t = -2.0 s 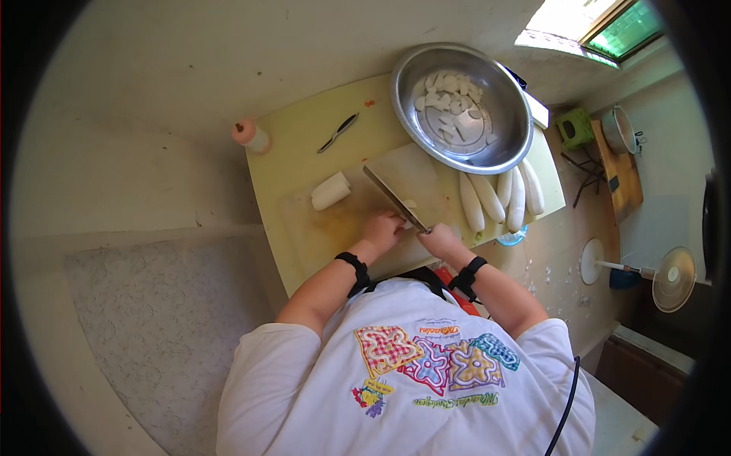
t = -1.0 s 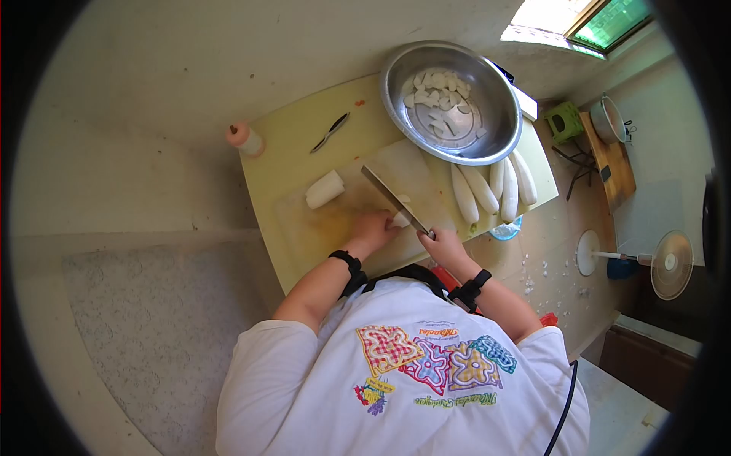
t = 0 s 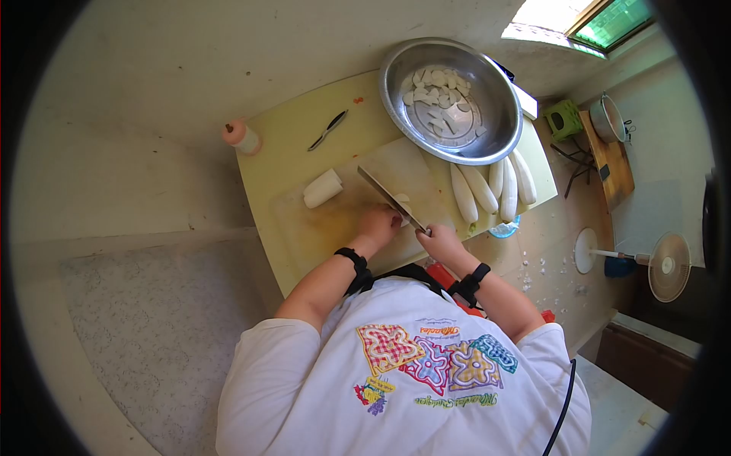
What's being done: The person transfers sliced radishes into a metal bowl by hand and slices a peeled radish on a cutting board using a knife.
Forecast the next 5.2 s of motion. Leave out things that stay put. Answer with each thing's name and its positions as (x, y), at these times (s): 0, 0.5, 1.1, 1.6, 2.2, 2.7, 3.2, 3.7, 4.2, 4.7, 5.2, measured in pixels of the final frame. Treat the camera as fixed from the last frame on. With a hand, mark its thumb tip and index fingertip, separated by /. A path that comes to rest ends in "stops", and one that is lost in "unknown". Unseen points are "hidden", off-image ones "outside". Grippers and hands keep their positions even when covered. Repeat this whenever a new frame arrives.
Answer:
steel cleaver knife: (393, 199) (392, 199) (390, 198) (389, 198) (387, 197) (385, 197) (385, 189) (397, 180) (392, 192) (391, 195) (387, 197)
right hand: (417, 232)/(427, 239) (419, 232)/(427, 237) (418, 229)/(425, 236) (415, 229)/(422, 235) (415, 227)/(420, 232) (412, 228)/(415, 229) (413, 219)/(420, 221) (421, 211)/(429, 213) (422, 224)/(429, 226) stops

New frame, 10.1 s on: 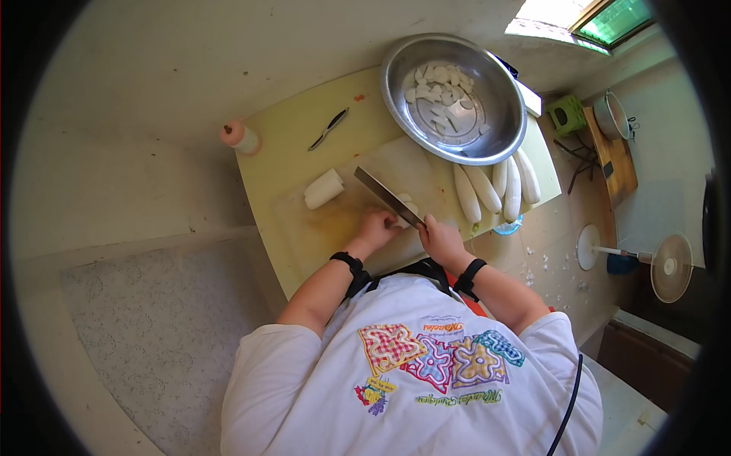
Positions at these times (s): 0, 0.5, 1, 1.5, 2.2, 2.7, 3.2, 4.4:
steel cleaver knife: (389, 197) (394, 197) (390, 204) (388, 202) (386, 201) (385, 201) (384, 201) (401, 206)
right hand: (420, 226)/(429, 227) (424, 227)/(433, 228) (423, 232)/(432, 234) (421, 229)/(430, 230) (417, 228)/(426, 228) (416, 230)/(424, 229) (416, 230)/(423, 229) (432, 234)/(441, 237)

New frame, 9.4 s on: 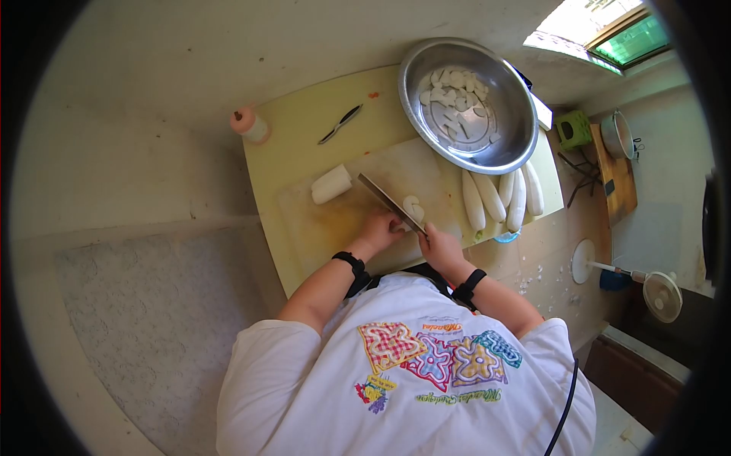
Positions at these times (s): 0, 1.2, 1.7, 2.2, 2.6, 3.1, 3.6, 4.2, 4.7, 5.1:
steel cleaver knife: hidden (418, 233) (408, 251) (412, 251) (417, 256) (410, 237) (414, 235) (411, 230) stops
thin white radish slice: hidden (430, 225) (425, 232) (429, 234) (421, 241) (495, 138) stops
left hand: (402, 233)/(397, 225) (399, 218)/(395, 203) (425, 240)/(423, 217) (428, 229)/(437, 217) (425, 259)/(436, 236) (387, 194)/(388, 175) (399, 243)/(402, 236) (399, 240)/(405, 230) stops

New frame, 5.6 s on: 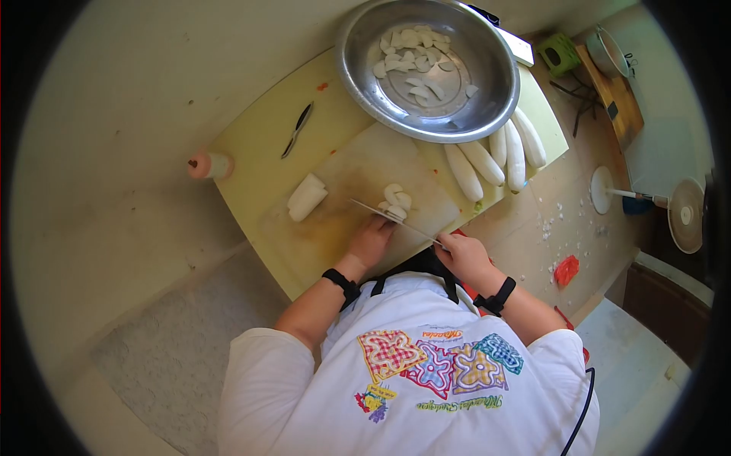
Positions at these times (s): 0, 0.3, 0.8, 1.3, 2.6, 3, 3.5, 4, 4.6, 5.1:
right hand: (438, 249)/(443, 246) (434, 244)/(441, 243) (437, 243)/(445, 243) (432, 243)/(439, 241) (434, 246)/(441, 242) (433, 245)/(439, 240) (431, 247)/(438, 245) (429, 243)/(438, 242) stops

